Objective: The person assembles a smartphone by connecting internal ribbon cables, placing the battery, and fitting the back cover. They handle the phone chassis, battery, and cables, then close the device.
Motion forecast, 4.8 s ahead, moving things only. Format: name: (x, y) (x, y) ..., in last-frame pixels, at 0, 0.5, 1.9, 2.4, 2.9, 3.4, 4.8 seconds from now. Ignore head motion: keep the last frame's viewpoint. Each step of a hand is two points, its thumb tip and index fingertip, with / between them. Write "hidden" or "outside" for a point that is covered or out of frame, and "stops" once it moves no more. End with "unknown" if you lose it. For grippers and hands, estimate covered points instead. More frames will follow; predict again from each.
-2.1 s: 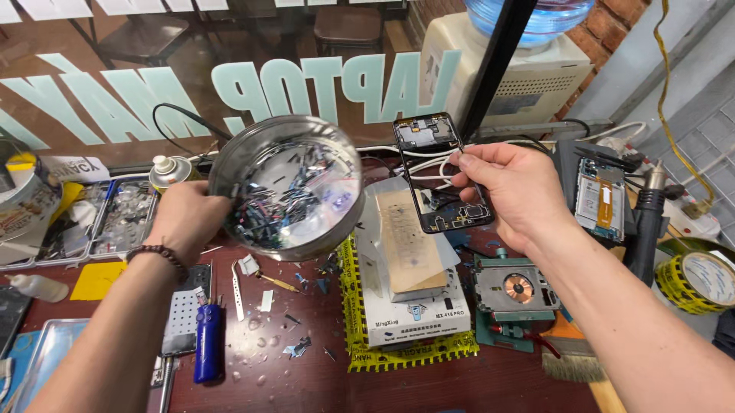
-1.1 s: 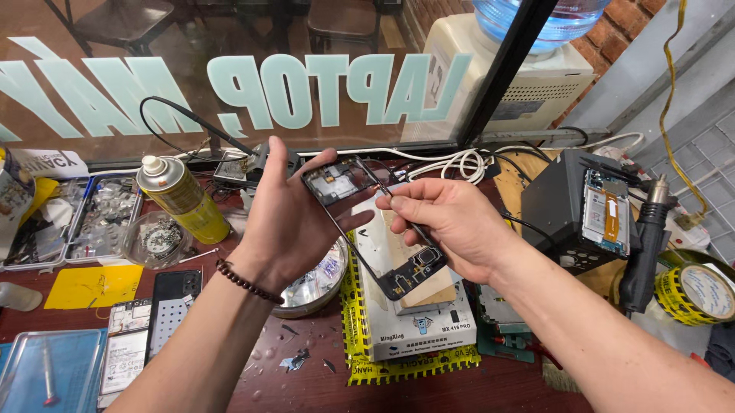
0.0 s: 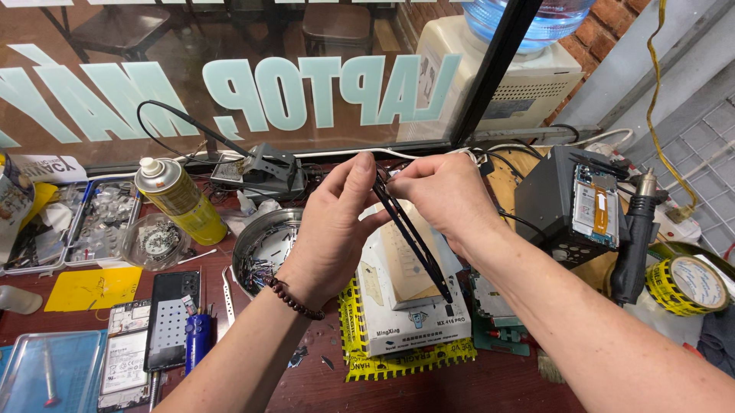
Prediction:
black phone mid-frame: (410, 234) (399, 243) (404, 243) (404, 246) (402, 245) (405, 247) (401, 254)
left hand: (363, 161)/(383, 162) (358, 169)/(382, 169) (343, 161)/(376, 174) (359, 169)/(385, 178) (358, 171)/(383, 178) (364, 173)/(387, 177) (371, 184)/(385, 177)
right hand: (392, 186)/(390, 190) (389, 197)/(391, 201) (392, 194)/(393, 182) (389, 199)/(392, 189) (386, 202)/(383, 196) (393, 196)/(391, 191) (392, 201)/(390, 195)

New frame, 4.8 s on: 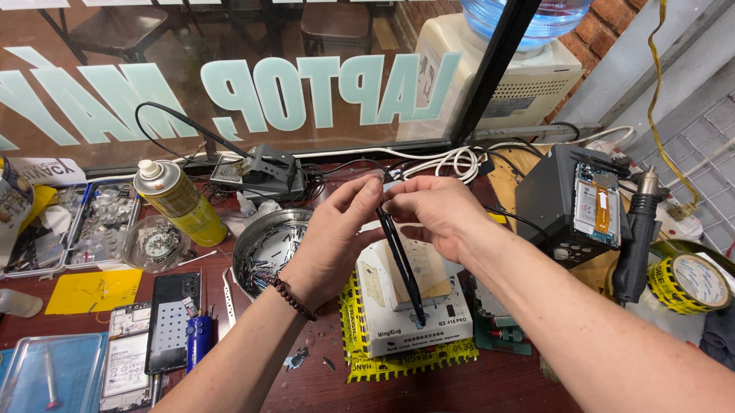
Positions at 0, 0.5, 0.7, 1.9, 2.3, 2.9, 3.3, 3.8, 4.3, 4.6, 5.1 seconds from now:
black phone mid-frame: (402, 255) (394, 259) (397, 258) (383, 255) (386, 256) (375, 249) (383, 260) (382, 258) (366, 253) stops
left hand: (371, 185)/(385, 178) (358, 173)/(387, 184) (353, 166)/(382, 188) (342, 159)/(387, 188) (342, 159)/(387, 183) (321, 160)/(379, 187) (338, 174)/(371, 198) (335, 173)/(363, 202) (305, 167)/(366, 186) (306, 167)/(369, 187) (311, 166)/(368, 190)
right hand: (393, 201)/(390, 196) (391, 209)/(390, 206) (395, 206)/(394, 208) (390, 211)/(384, 210) (390, 211)/(390, 211) (381, 202)/(380, 206) (382, 212)/(380, 220) (379, 215)/(378, 219) (380, 207)/(372, 204) (375, 211)/(369, 206) (377, 213)/(368, 213)

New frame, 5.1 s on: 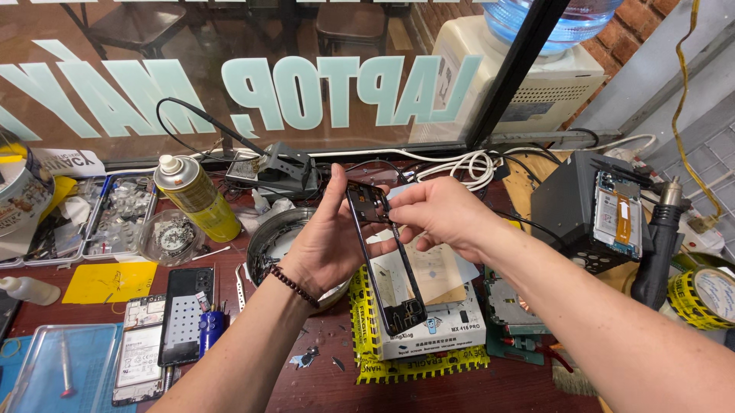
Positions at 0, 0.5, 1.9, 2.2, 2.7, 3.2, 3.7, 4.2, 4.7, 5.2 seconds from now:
black phone mid-frame: (386, 257) (389, 252) (405, 260) (403, 250) (417, 246) (420, 261) (416, 260) (418, 264) (423, 266) (423, 268)
left hand: (332, 166)/(387, 192) (335, 166)/(382, 187) (379, 192)/(399, 189) (354, 172)/(387, 185) (370, 185)/(384, 189) (383, 224)/(382, 215) (388, 230)/(385, 218) stops
right hand: (394, 215)/(385, 215) (399, 209)/(396, 207) (402, 213)/(403, 213) (403, 207)/(402, 206) (398, 210)/(398, 210) (409, 221)/(409, 216) (405, 230)/(408, 222) (404, 230)/(408, 222) (406, 236)/(406, 230) (406, 232)/(409, 227)

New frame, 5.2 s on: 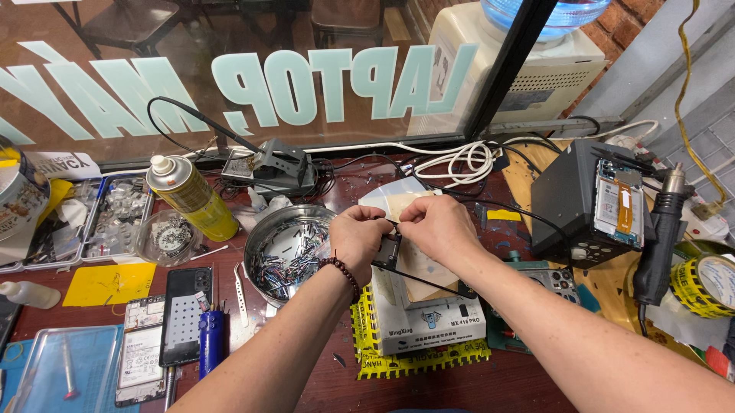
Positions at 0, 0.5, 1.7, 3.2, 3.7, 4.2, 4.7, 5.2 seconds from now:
black phone mid-frame: (421, 263) (421, 251) (420, 226) (470, 247) (445, 249) (419, 262) stops
phone body with screen and battery: (619, 204) (619, 204) (619, 204) (618, 201) (625, 197) (655, 183) (574, 197) (538, 204)
left hand: (390, 225)/(384, 217) (387, 216)/(381, 207) (401, 203)/(395, 196) (429, 202)/(435, 199) (401, 208)/(405, 204) (380, 220)/(386, 216) stops
right hand: (404, 227)/(406, 222) (406, 225)/(407, 222) (420, 204)/(420, 196) (586, 208)/(639, 200) (604, 203)/(617, 208) (694, 176)/(646, 191) (580, 179)/(549, 196) (547, 188)/(518, 203)

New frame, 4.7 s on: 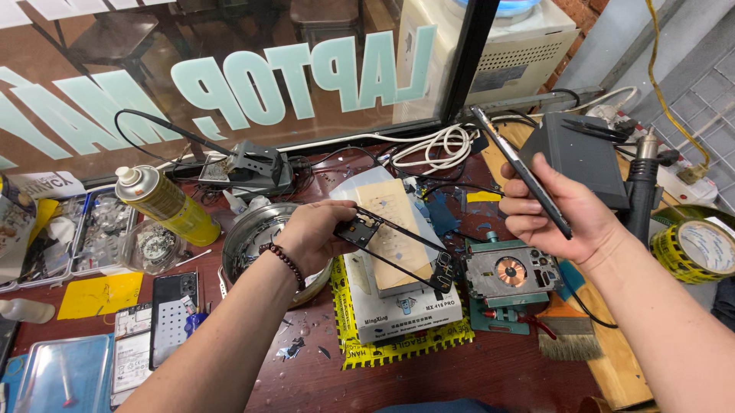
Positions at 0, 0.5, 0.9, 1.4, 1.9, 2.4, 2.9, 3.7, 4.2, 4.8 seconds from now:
phone body with screen and battery: (521, 172) (492, 184) (488, 190) (464, 185) (447, 176) (450, 178) (447, 182) (448, 184) (422, 194) (388, 210)
right hand: (540, 154)/(510, 173) (508, 165)/(481, 184) (504, 173)/(481, 191) (481, 176)/(460, 204) (465, 182)/(438, 189) (464, 181)/(442, 188) (463, 185)/(437, 195) (463, 186)/(439, 197) (438, 184)/(421, 177) (390, 225)/(383, 206)

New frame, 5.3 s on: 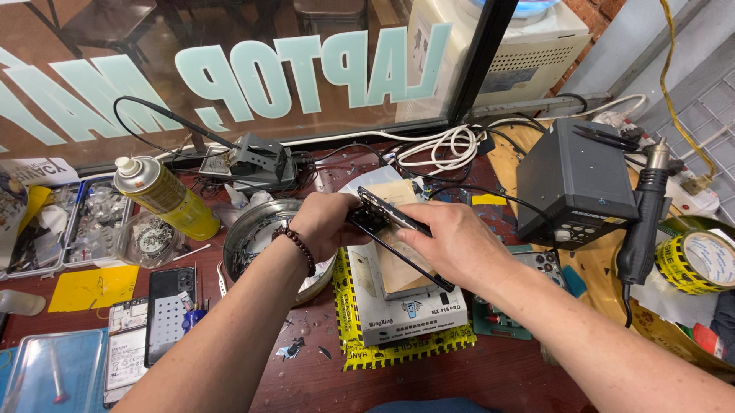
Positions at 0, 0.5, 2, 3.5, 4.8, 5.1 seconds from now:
black phone mid-frame: (400, 247) (382, 232) (378, 241) (372, 197) (399, 217) (401, 213)
phone body with screen and battery: (401, 216) (388, 227) (378, 237) (372, 201) (399, 219) (401, 216)
left hand: (358, 198)/(367, 209) (360, 181)/(369, 202) (350, 217)/(355, 210) (314, 178)/(320, 160) (366, 201)/(375, 184) (370, 196)/(379, 181)
right hand: (398, 235)/(393, 213) (385, 250)/(384, 218) (386, 275)/(391, 213) (449, 194)/(439, 181) (418, 220)/(411, 191) (403, 208)/(397, 167)

